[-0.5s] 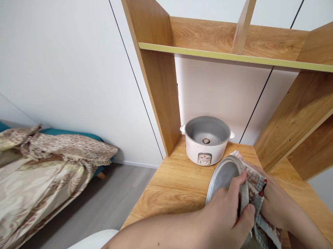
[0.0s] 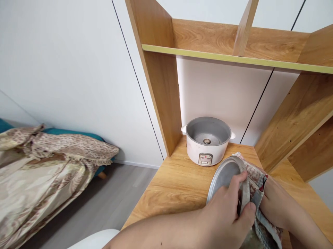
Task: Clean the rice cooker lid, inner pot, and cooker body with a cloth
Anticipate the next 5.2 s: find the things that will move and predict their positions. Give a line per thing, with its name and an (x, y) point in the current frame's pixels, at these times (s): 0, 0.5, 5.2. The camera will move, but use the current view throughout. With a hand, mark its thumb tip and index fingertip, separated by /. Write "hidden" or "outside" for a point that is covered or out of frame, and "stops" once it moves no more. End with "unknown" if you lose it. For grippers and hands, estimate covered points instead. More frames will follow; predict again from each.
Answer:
right hand: (246, 183)/(235, 164) (247, 190)/(235, 166) unknown

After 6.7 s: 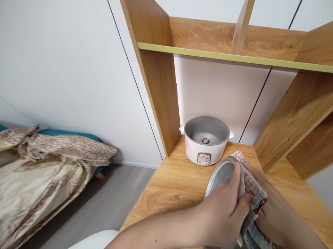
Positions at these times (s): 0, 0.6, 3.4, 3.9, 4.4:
left hand: (250, 196)/(238, 159) (247, 192)/(237, 159) (250, 206)/(242, 164) (248, 198)/(243, 164) (252, 207)/(241, 163)

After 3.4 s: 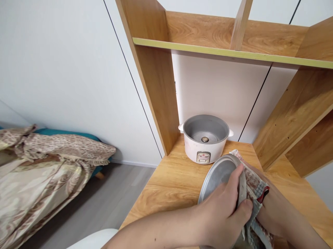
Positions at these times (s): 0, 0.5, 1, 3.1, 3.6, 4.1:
left hand: (249, 204)/(242, 162) (248, 197)/(243, 162) (252, 205)/(241, 162) (252, 203)/(243, 161) (249, 202)/(245, 160) (249, 202)/(244, 160)

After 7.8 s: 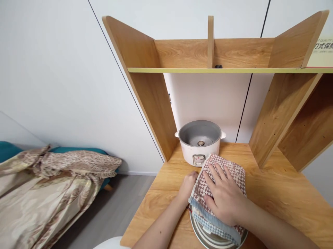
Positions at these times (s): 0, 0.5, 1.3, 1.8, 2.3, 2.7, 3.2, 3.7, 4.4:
metal inner pot: (217, 220) (220, 220) (220, 217) (221, 216) (221, 215) stops
right hand: (202, 196)/(203, 172) (206, 198)/(203, 173) (205, 198)/(202, 173) (205, 199)/(201, 174) (203, 205)/(199, 177) (205, 198)/(203, 172) (205, 197)/(203, 173) stops

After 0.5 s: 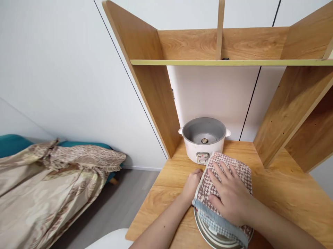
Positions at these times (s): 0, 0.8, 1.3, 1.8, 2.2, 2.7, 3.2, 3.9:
metal inner pot: (223, 219) (223, 216) (224, 215) (224, 214) stops
right hand: (210, 197)/(206, 171) (209, 197)/(206, 172) (209, 198)/(205, 172) (207, 204)/(202, 176) (209, 197)/(207, 171) stops

